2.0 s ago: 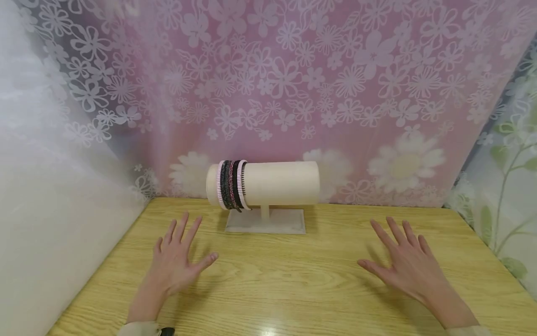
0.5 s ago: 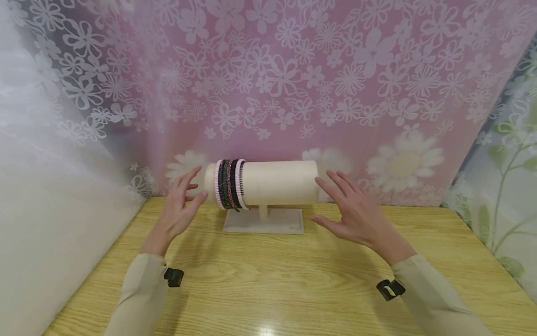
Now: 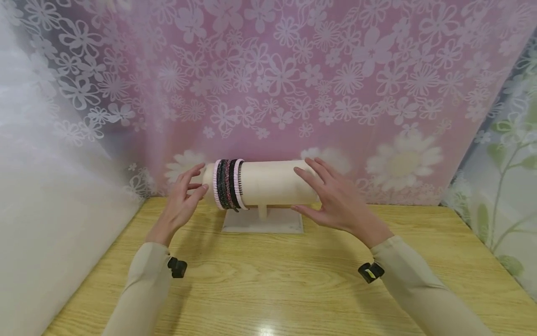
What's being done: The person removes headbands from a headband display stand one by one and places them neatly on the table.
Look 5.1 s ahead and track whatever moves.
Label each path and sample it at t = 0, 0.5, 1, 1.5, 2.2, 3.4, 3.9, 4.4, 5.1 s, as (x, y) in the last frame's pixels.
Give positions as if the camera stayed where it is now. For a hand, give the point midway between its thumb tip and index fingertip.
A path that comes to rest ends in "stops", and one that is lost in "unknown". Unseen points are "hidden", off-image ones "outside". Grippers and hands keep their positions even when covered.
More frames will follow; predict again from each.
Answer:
pink headband with black teeth: (238, 183) (238, 183) (238, 183) (238, 183) (238, 183) (240, 183) (243, 183) (249, 182) (254, 182)
right hand: (300, 189) (283, 182) (265, 176) (255, 172) (243, 171) (243, 174) (246, 174) (251, 173) (256, 174)

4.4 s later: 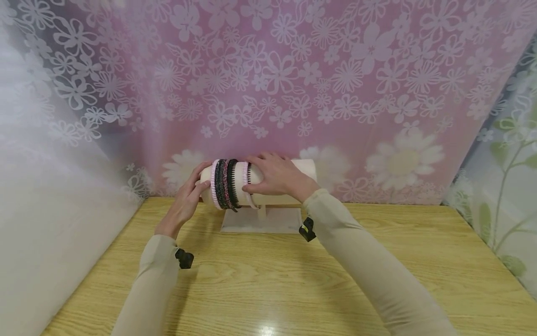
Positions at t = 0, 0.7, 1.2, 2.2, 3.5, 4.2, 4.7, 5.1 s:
pink headband with black teeth: (247, 182) (252, 182) (257, 183) (267, 183) (277, 183) (282, 183) (286, 183) (288, 183)
right hand: (249, 173) (254, 173) (260, 174) (269, 175) (280, 175) (285, 175) (288, 175) (291, 175)

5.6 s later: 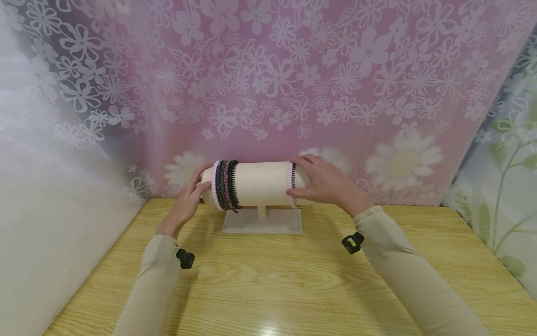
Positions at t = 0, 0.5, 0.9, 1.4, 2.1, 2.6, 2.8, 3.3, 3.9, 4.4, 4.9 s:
pink headband with black teeth: (291, 183) (294, 184) (296, 183) (298, 182) (303, 181) (307, 181) (308, 181) (310, 179) (311, 179) stops
right hand: (294, 176) (297, 175) (299, 176) (301, 176) (306, 176) (309, 176) (310, 176) (311, 176) (314, 179) (316, 181) (319, 180)

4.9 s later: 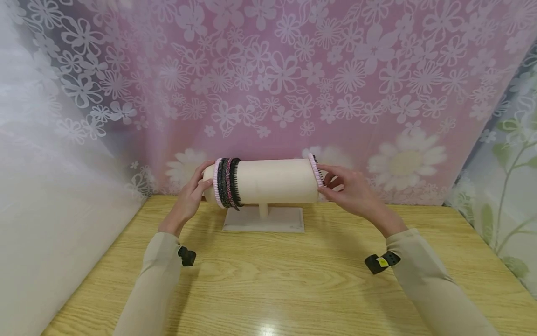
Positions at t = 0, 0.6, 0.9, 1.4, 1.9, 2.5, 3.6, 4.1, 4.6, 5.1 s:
pink headband with black teeth: (317, 175) (322, 175) (328, 176) (340, 182) (353, 188) (360, 202) (378, 214) (393, 220) (402, 225) (409, 227)
right hand: (322, 179) (330, 181) (336, 184) (350, 191) (361, 199) (372, 210) (390, 227) (402, 233) (413, 235) (421, 237)

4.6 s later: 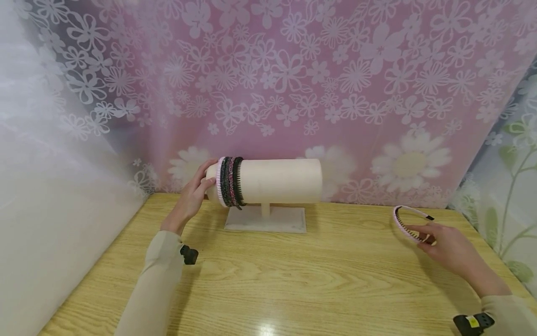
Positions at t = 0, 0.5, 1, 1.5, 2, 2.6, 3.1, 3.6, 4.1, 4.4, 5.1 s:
pink headband with black teeth: (411, 224) (416, 228) (427, 227) (433, 227) (436, 227) stops
right hand: (416, 236) (424, 238) (432, 240) (440, 240) (445, 241) (441, 238) (425, 225) (412, 213) (394, 203) (379, 197) (360, 185)

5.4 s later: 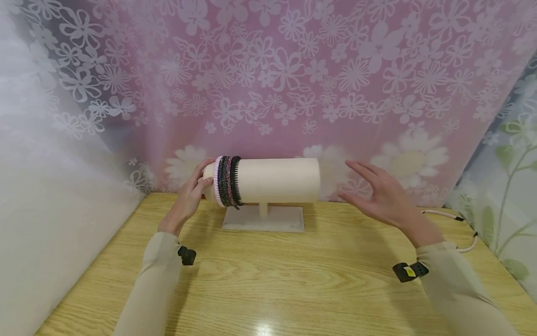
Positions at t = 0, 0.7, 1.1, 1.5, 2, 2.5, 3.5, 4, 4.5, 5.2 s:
right hand: (349, 180) (325, 172) (317, 171) (305, 168) (290, 168) (277, 166) (260, 166) (249, 165) (243, 166) (237, 169)

